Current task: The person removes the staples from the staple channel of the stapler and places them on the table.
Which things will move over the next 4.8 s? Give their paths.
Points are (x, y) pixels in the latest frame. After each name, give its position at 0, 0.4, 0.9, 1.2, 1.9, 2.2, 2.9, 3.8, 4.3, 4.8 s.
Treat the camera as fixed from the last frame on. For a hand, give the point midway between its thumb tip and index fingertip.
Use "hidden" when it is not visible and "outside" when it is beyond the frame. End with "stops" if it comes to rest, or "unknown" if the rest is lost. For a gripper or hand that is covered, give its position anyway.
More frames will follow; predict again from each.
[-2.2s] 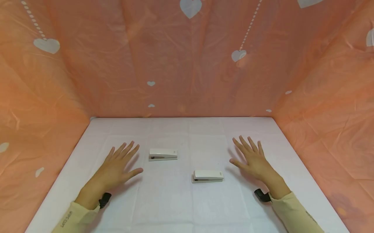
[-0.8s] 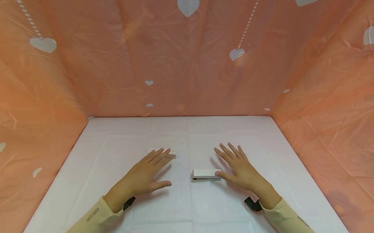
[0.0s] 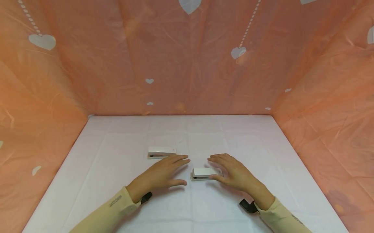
right hand: (207, 169) (204, 173) (203, 174) (201, 174) (198, 175) (198, 174) (203, 169) (212, 166) (222, 164) (235, 165)

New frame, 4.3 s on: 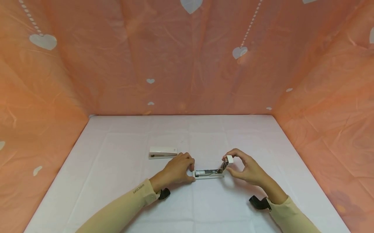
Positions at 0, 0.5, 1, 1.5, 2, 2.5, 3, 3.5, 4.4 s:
right hand: (224, 164) (237, 166) (241, 170) (237, 166) (219, 170) (206, 176) (204, 176) (205, 175) (201, 170)

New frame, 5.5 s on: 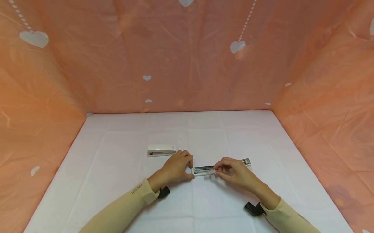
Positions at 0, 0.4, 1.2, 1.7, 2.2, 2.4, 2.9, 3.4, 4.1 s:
silver strip of staples: (211, 172) (211, 180) (212, 186) stops
left hand: (190, 174) (190, 174) (190, 174) (190, 174) (187, 169) (181, 161) (161, 148) (145, 147) (144, 152)
right hand: (213, 173) (213, 181) (213, 188) (214, 188) (210, 178) (207, 169) (196, 157) (185, 150) (169, 148)

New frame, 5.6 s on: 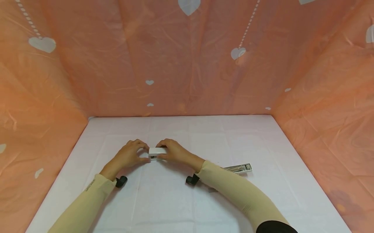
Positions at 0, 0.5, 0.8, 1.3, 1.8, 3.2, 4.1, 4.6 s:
right hand: (154, 154) (154, 153) (155, 151) (161, 146) (167, 144) (190, 149) (169, 150) (160, 155)

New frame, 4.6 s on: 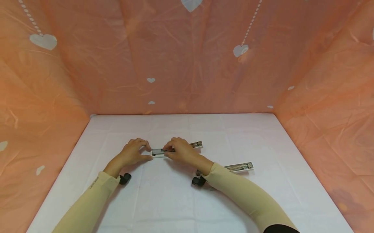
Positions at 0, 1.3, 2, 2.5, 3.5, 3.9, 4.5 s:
silver strip of staples: (157, 150) (157, 150) (156, 150) (157, 150) (165, 159) (167, 163) (168, 164)
right hand: (162, 153) (157, 151) (156, 150) (158, 149) (166, 158) (167, 163) (169, 164)

